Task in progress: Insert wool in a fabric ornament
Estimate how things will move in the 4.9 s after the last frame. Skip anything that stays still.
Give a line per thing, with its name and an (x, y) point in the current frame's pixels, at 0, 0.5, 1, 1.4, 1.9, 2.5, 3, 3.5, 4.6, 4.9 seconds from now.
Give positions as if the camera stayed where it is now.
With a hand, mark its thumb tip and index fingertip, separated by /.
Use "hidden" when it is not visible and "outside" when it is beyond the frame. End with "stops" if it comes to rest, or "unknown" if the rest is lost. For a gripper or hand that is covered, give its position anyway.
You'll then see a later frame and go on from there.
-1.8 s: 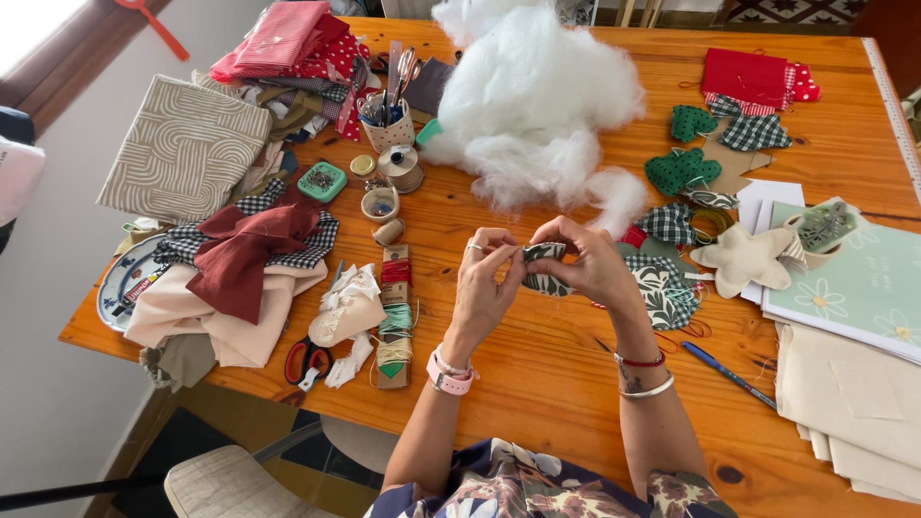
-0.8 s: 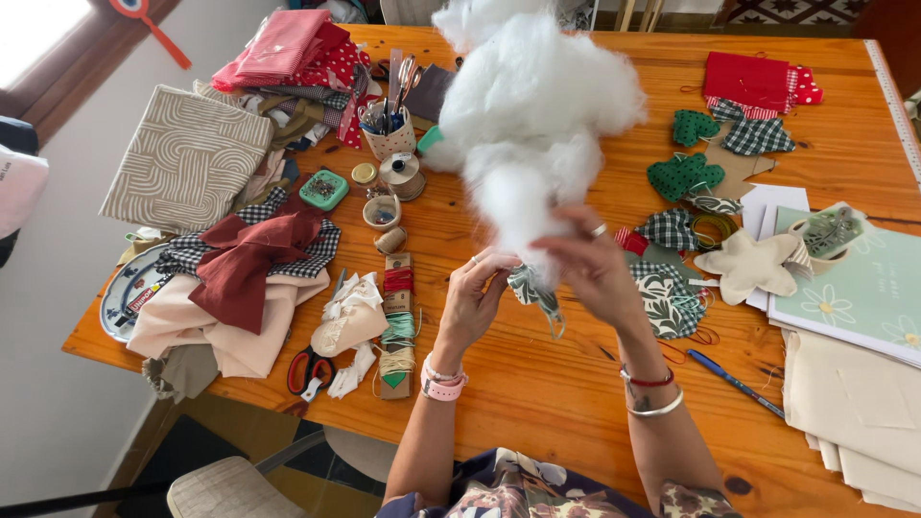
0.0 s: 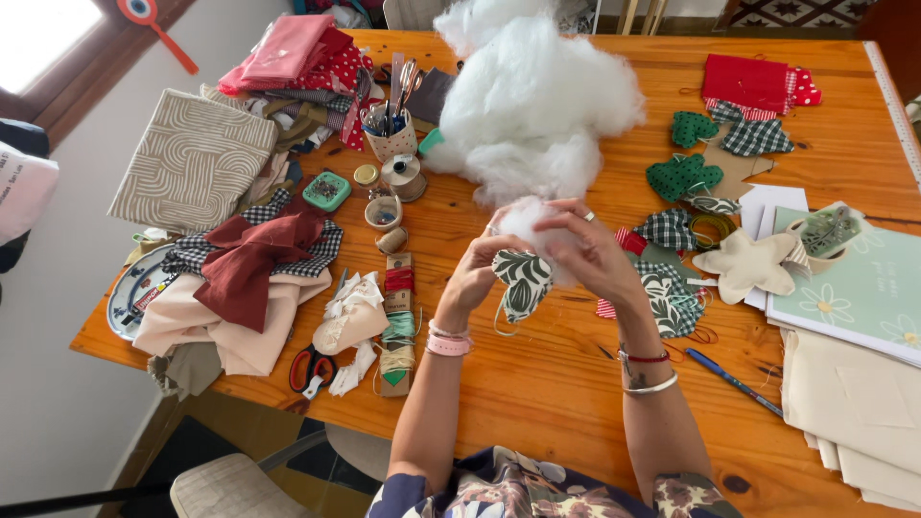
green leaf-print fabric ornament: (521, 281) (487, 249) (525, 268) (513, 280) (524, 275) (519, 262) (544, 253) (527, 255) (543, 262) (548, 264)
tuft of white wool stuffing: (530, 226) (620, 195) (592, 205) (528, 221) (529, 219) (522, 214) (529, 215) (526, 216) (535, 241) (530, 253)
small tuft of white wool stuffing: hidden (498, 206) (456, 215) stops
left hand: (524, 268)/(533, 259) (491, 236)/(494, 226) (521, 255)/(532, 254) (505, 246)/(510, 244) (509, 245)/(515, 247) (508, 248)/(508, 244) (536, 265)/(520, 244) (519, 249)/(519, 243) (557, 265)/(552, 265) (549, 264)/(524, 256)
right hand: (543, 251)/(530, 228) (626, 208)/(645, 190) (593, 226)/(602, 210) (534, 255)/(543, 258) (544, 246)/(539, 240) (543, 235)/(539, 237) (540, 239)/(538, 232) (552, 247)/(544, 243) (551, 224)/(546, 234) (543, 226)/(540, 235)

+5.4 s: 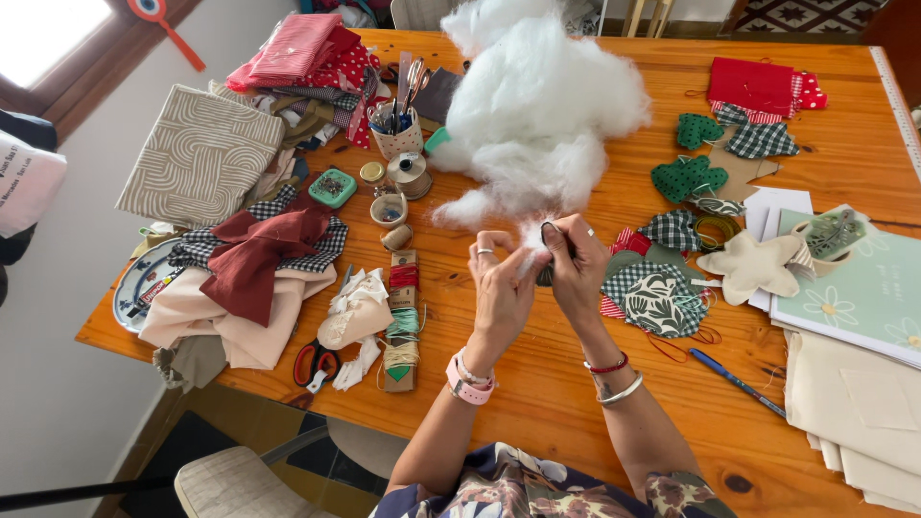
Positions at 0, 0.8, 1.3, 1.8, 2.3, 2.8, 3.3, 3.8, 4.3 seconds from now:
green leaf-print fabric ornament: (547, 262) (545, 270) (547, 263) (527, 237) (531, 243) (516, 245) (537, 273) (537, 250) (538, 254)
tuft of white wool stuffing: (534, 242) (524, 251) (540, 263) (499, 244) (506, 244) (508, 225) (527, 261) (515, 233) (522, 244)
left hand: (546, 259)/(539, 263) (515, 256)/(485, 251) (557, 276)/(552, 283) (522, 251)/(529, 258) (531, 259)/(532, 257) (513, 252)/(500, 253) (520, 292)/(537, 272) (511, 247)/(511, 239) (546, 269)/(538, 256)
right hand: (549, 226)/(546, 239) (545, 224)/(539, 234) (538, 231)/(536, 240) (528, 252)/(537, 252) (537, 246)/(535, 242) (525, 256)/(530, 250) (534, 239)/(528, 240) (532, 232)/(535, 235) (537, 229)/(537, 233)

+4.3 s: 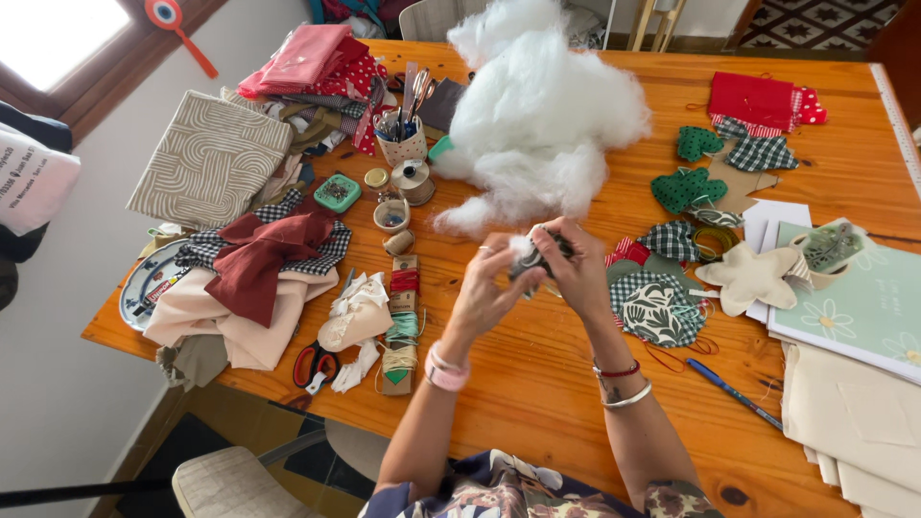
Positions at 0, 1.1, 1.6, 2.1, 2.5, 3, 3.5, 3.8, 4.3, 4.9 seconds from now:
green leaf-print fabric ornament: (537, 259) (555, 268) (557, 252) (554, 261) (544, 269) (558, 269) (540, 289) (535, 258) (542, 263) (544, 268)
tuft of white wool stuffing: (521, 249) (538, 259) hidden hidden hidden hidden hidden hidden hidden hidden
left hand: (545, 274)/(536, 262) (548, 275)/(504, 250) (535, 268)/(540, 266) (533, 270)/(538, 257) (564, 281)/(562, 273) (539, 270)/(535, 263) (558, 293)/(543, 301) (529, 261)/(533, 251) (517, 249)/(520, 253) (550, 277)/(552, 249)
right hand: (536, 235)/(536, 239) (548, 229)/(546, 239) (533, 260)/(539, 224) (526, 295)/(528, 232) (537, 245)/(525, 247) (551, 231)/(543, 255) (538, 246)/(529, 254) (532, 282)/(533, 231) (538, 294)/(536, 255) (548, 231)/(531, 237)

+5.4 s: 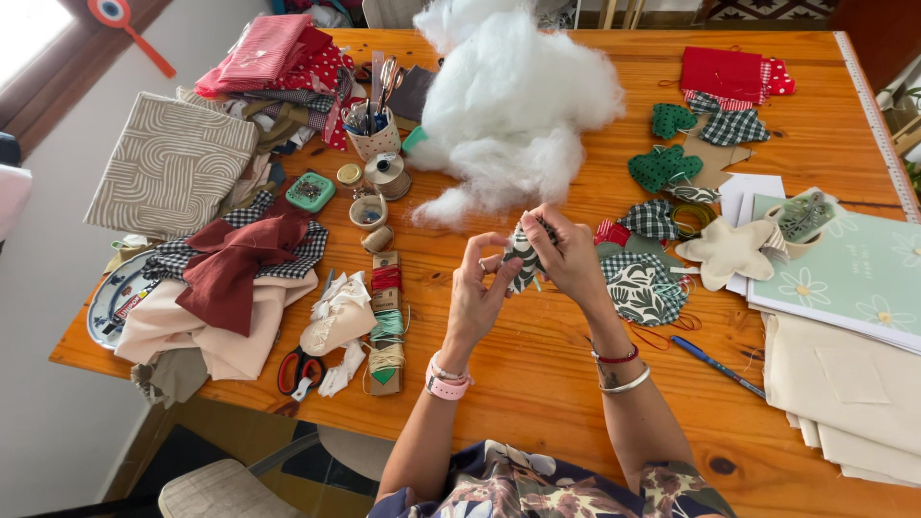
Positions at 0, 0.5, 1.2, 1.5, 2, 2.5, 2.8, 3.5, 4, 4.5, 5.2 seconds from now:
green leaf-print fabric ornament: (525, 255) (521, 255) (532, 241) (528, 263) (617, 199) stops
green leaf-print fabric ornament: (643, 289) (643, 289) (643, 289) (643, 289) (643, 289) (643, 289) (598, 269) (482, 244) (495, 250) (503, 240) (497, 281)
green gingham fabric heart: hidden hidden hidden hidden hidden hidden hidden (585, 261) (604, 263) stops
left hand: (518, 260)/(509, 245) (520, 273)/(525, 260) (519, 253)/(506, 234) (527, 259)/(527, 258) (501, 255)/(496, 242) (529, 268)/(530, 261) (578, 293)/(559, 235) (474, 240)/(475, 232) (470, 241)/(476, 237) (502, 250)/(499, 237) (500, 249)/(497, 243)
right hand: (528, 222)/(521, 232) (521, 231)/(511, 228) (524, 247)/(528, 228) (526, 232)/(527, 237) (643, 190)/(646, 189) (635, 285)/(643, 261) (600, 263)/(591, 255) (595, 260)/(590, 241) (531, 242)/(534, 233) (520, 255)/(531, 229) (517, 255)/(519, 237)

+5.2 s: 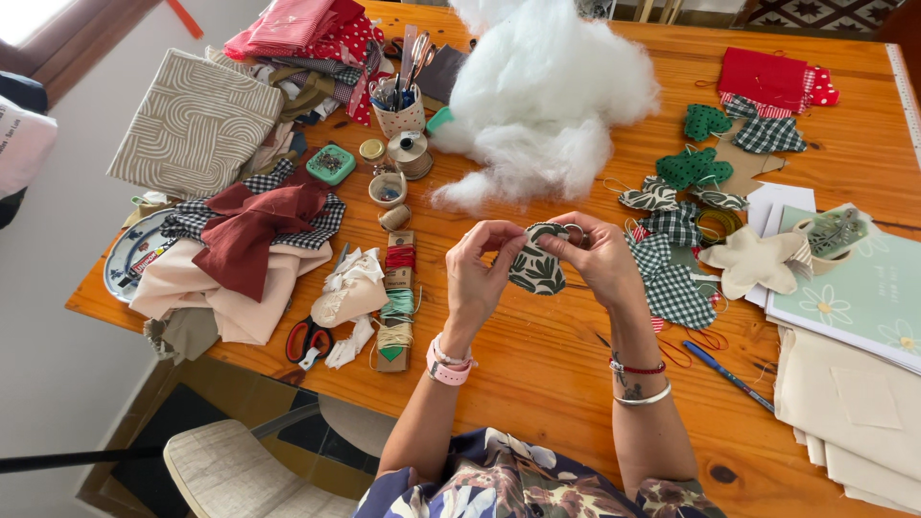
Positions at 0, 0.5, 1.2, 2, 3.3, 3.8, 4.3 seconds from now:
green leaf-print fabric ornament: (538, 260) (545, 260) (521, 220) (517, 233) (524, 239) (521, 268) (528, 280)
left hand: (523, 236)/(521, 230) (512, 234)/(510, 231) (513, 230)/(519, 222) (520, 236)/(519, 232) (517, 245)/(511, 247) (511, 245)/(524, 242) (515, 256)/(519, 261)
right hand: (538, 244)/(542, 227) (545, 227)/(563, 209) (526, 231)/(526, 226) (528, 240)/(522, 230) (522, 241)/(524, 239) (527, 243)/(526, 246) (527, 256)/(528, 260)

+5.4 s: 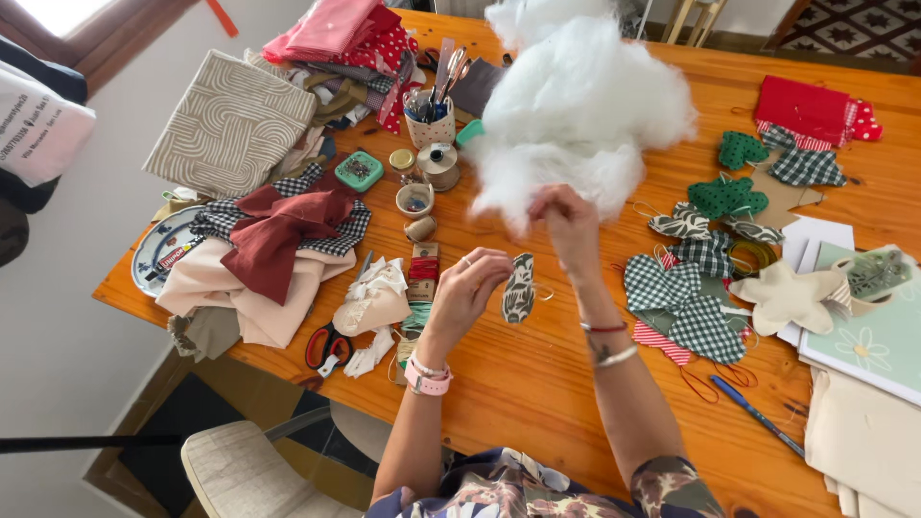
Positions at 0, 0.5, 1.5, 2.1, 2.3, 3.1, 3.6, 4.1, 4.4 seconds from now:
green leaf-print fabric ornament: (518, 288) (510, 289) (592, 272) (771, 353) stops
green gingham fabric heart: (661, 283) (661, 283) (661, 283) (661, 283) (654, 280) (591, 275) (499, 261) (551, 283) (593, 272)
small tuft of white wool stuffing: (511, 199) (544, 227) (503, 205) (558, 248) (528, 275) (522, 322) (478, 311) (503, 327) (520, 320)
left hand: (509, 270)/(516, 273) (525, 269)/(521, 266) (509, 249)/(497, 225) (531, 265)/(515, 254) (501, 278)/(512, 266) (545, 274)/(544, 273) (451, 248)/(461, 256) (524, 273)/(525, 273) (537, 261)/(543, 258)
right hand: (542, 200)/(531, 209) (537, 271)/(540, 270) (615, 268)/(619, 268) (654, 280)/(659, 261) (637, 266)/(639, 247) (582, 234)/(571, 224) (508, 319)/(548, 270) (567, 214)/(510, 226) (553, 263)/(567, 227)

